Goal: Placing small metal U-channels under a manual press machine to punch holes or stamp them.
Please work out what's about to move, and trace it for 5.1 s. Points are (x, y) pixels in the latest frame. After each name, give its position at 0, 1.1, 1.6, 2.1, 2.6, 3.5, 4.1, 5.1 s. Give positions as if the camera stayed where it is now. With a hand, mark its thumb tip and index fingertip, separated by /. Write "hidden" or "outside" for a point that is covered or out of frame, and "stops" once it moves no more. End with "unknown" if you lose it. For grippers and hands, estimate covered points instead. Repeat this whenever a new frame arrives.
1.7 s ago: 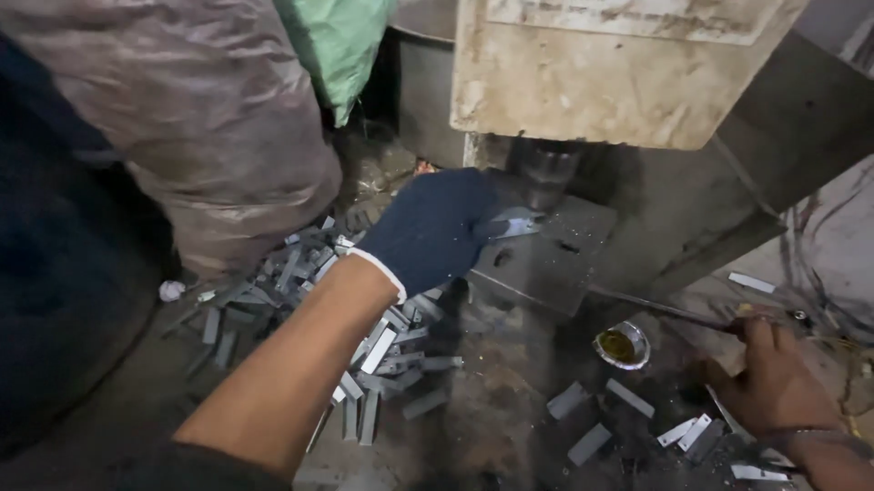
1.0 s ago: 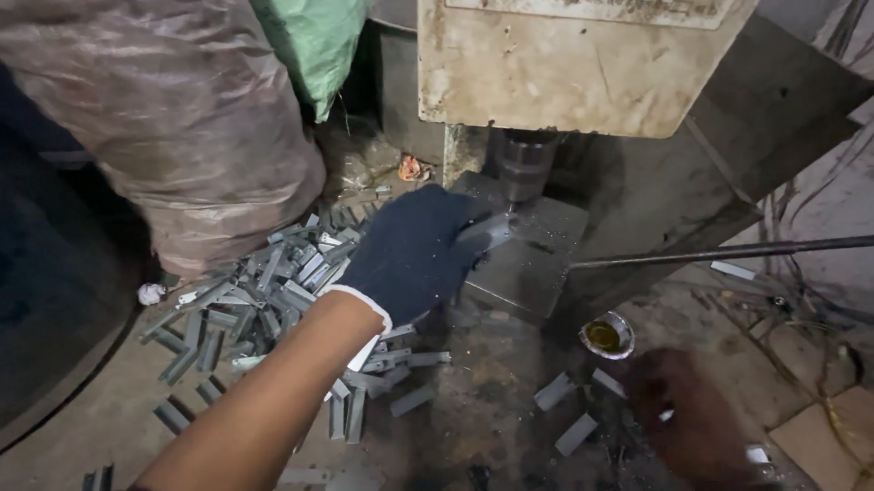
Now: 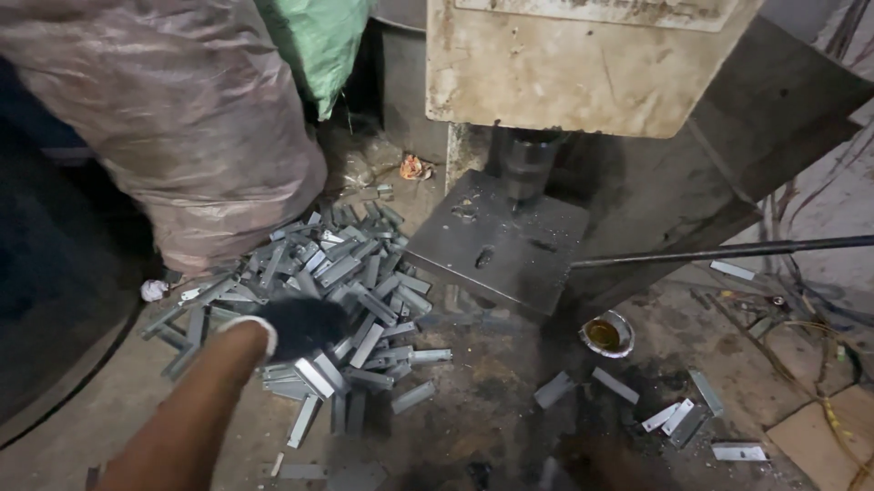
metal press lever rod: (724, 252) (724, 252) (724, 252) (708, 245) (676, 292) (666, 299) (647, 306) (641, 308)
small metal U-channel: hidden (487, 201) (518, 226) (496, 220) (501, 219) (499, 205) (500, 202) (493, 199)
left hand: (343, 332)/(346, 324) (481, 212)/(471, 206) (483, 231)/(472, 240) (474, 243)/(482, 209) (487, 223)/(478, 210) (492, 159)/(479, 171) (479, 162)/(472, 170) (477, 191)/(475, 179)
right hand: (561, 481)/(554, 476) (682, 316)/(657, 305) (670, 326)/(648, 317) (739, 270)/(782, 223) (678, 348)/(729, 288) (666, 354)/(718, 295) (667, 356)/(683, 312) (635, 367)/(674, 315)

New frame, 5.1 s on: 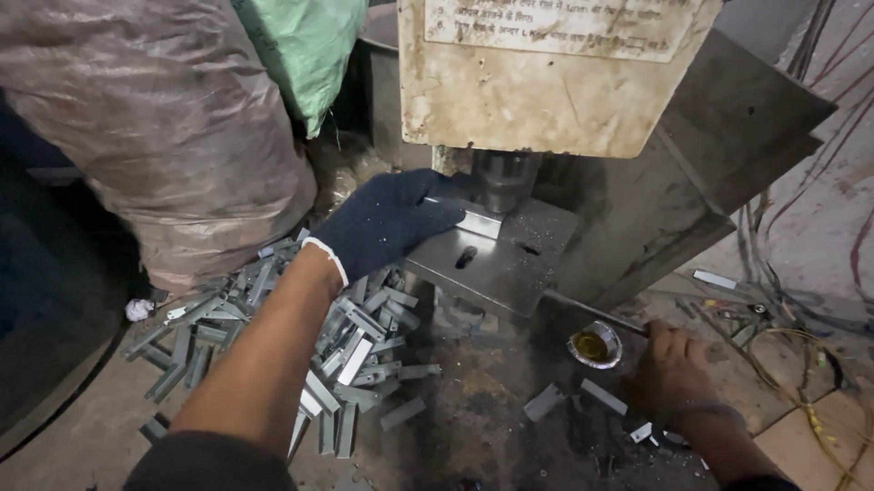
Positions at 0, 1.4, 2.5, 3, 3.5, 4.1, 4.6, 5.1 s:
metal press lever rod: (621, 322) (614, 327) (610, 327) (670, 288) (676, 276) (607, 328) (599, 329) (608, 334)
left hand: (454, 213)/(453, 201) (461, 218)/(435, 200) (460, 214)/(434, 196) (453, 236)/(440, 220) (457, 245)/(453, 225) (460, 221)/(442, 202) (457, 221)/(440, 201) (462, 221)/(450, 203)
right hand: (617, 380)/(653, 328) (619, 388)/(642, 333) (624, 392)/(638, 338) (714, 315)/(737, 286) (721, 306)/(755, 268) (620, 387)/(632, 347) (621, 392)/(626, 355) (623, 385)/(637, 363)

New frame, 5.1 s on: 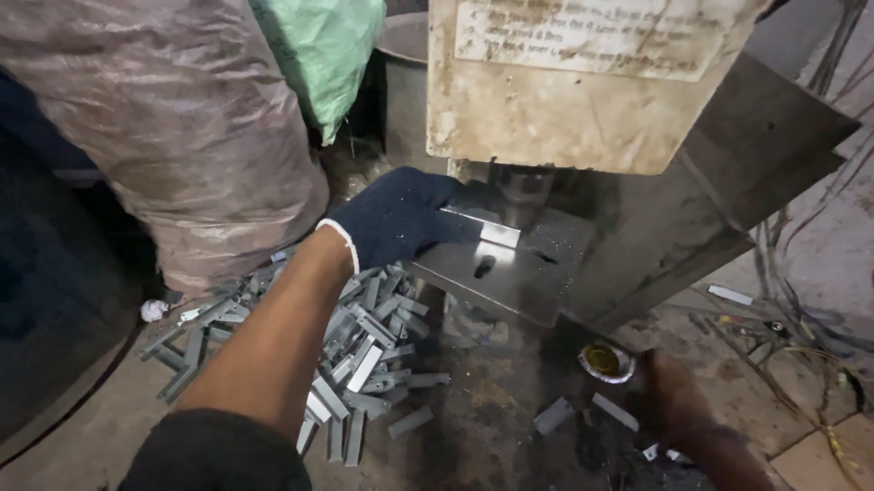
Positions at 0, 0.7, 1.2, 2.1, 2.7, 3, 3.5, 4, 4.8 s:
metal press lever rod: (615, 344) (690, 280) (688, 282) (681, 285) (663, 312) (665, 312) (635, 325) (614, 339) (671, 320)
small metal U-channel: (486, 229) (487, 236) (480, 250) (486, 250) (491, 243) (487, 233) (489, 229) (493, 228) (494, 234)
left hand: (473, 228)/(461, 209) (472, 237)/(470, 222) (465, 265)/(461, 241) (478, 271)/(463, 253) (486, 258)/(472, 231) (466, 226)/(465, 211) (469, 222)/(458, 209) (468, 218)/(464, 196) (478, 234)/(470, 212)
right hand: (629, 395)/(644, 373) (743, 305)/(766, 268) (728, 315)/(753, 270) (712, 322)/(747, 278) (676, 374)/(705, 312) (661, 371)/(699, 312) (638, 387)/(673, 329) (604, 395)/(632, 349) (686, 380)/(713, 333)

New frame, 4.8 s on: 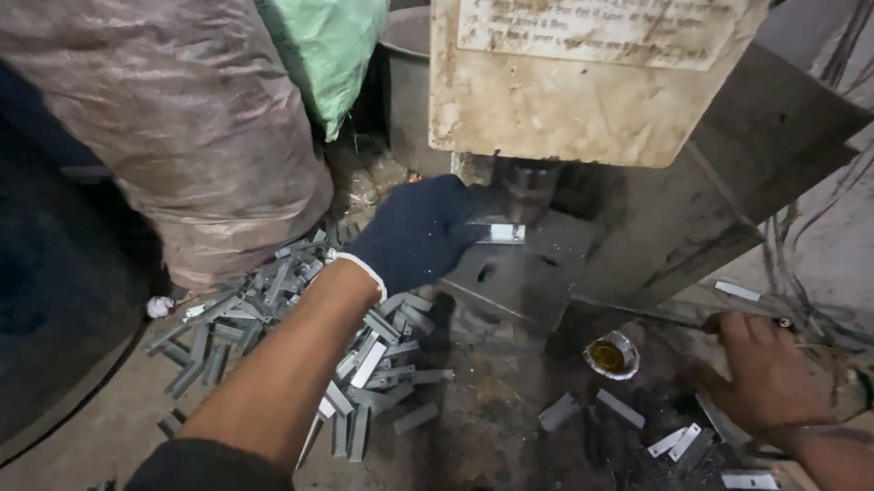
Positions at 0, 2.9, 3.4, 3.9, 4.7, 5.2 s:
metal press lever rod: (676, 319) (618, 286) (618, 286) (667, 284) (649, 323) (637, 337)
small metal U-channel: hidden (504, 260) (505, 259) (495, 251) (500, 242) (499, 240)
left hand: (481, 233)/(472, 211) (495, 275)/(485, 240) (495, 278)/(491, 252) (486, 273)/(475, 263) (487, 256)/(478, 252) (485, 249)/(476, 239)

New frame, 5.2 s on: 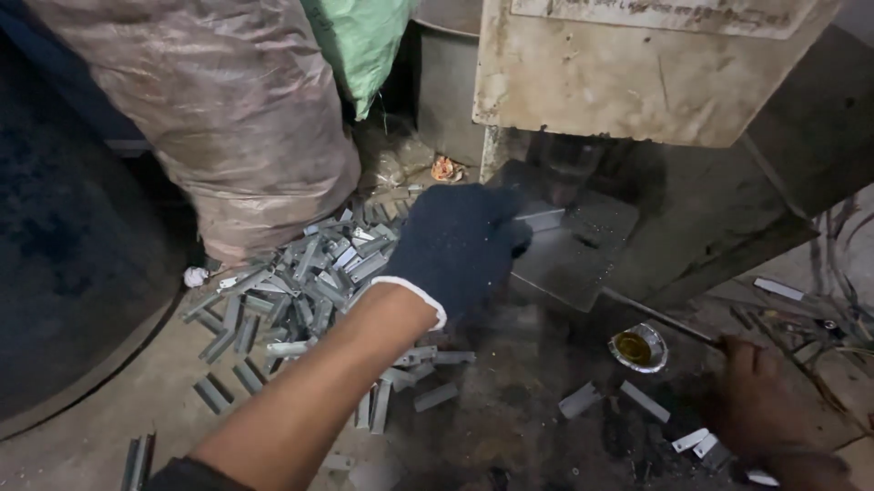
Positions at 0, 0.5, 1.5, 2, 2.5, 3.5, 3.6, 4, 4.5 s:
metal press lever rod: (683, 329) (737, 273) (751, 273) (728, 305) (748, 304) (670, 328) stops
small metal U-channel: (538, 221) (519, 223) (535, 230) (536, 217) (524, 213) (535, 211) stops
left hand: (523, 229)/(513, 219) (515, 242)/(515, 206) (547, 248)/(535, 188) (544, 233)/(531, 179) (527, 224)/(535, 182) (545, 219)/(529, 196) (547, 215)/(522, 210) (547, 215)/(533, 206) (550, 212)/(529, 204)
right hand: (715, 390)/(749, 349) (802, 308)/(846, 272) (793, 317)/(846, 274) (730, 382)/(779, 305) (709, 378)/(775, 310) (671, 405)/(700, 350) (664, 404)/(697, 343) (673, 396)/(697, 346) (667, 404)/(693, 357)

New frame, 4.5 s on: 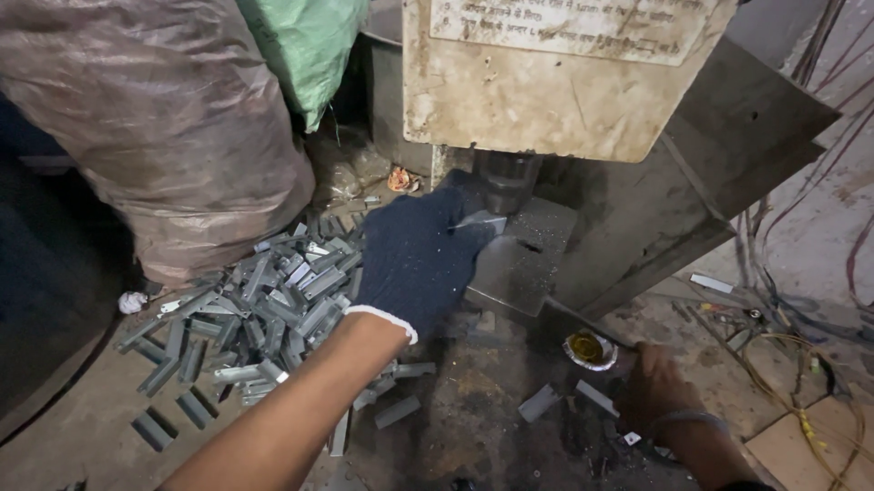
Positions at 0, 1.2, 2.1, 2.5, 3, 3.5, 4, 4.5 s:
metal press lever rod: (604, 334) (673, 274) (660, 271) (668, 272) (657, 303) (643, 314) (621, 327) (617, 329)
small metal U-channel: (481, 224) (479, 232) (467, 266) (473, 263) (480, 238) (473, 227) (479, 223) (479, 223)
left hand: (492, 226)/(473, 218) (496, 229)/(474, 228) (477, 250)/(470, 219) (471, 274)/(461, 258) (482, 251)/(456, 242) (458, 219)/(456, 198) (465, 218)/(471, 197) (464, 215)/(463, 202)
right hand: (618, 402)/(638, 356) (735, 303)/(782, 278) (717, 306)/(755, 273) (725, 298)/(772, 267) (677, 358)/(735, 304) (657, 379)/(712, 313) (626, 400)/(664, 339) (622, 395)/(655, 342)

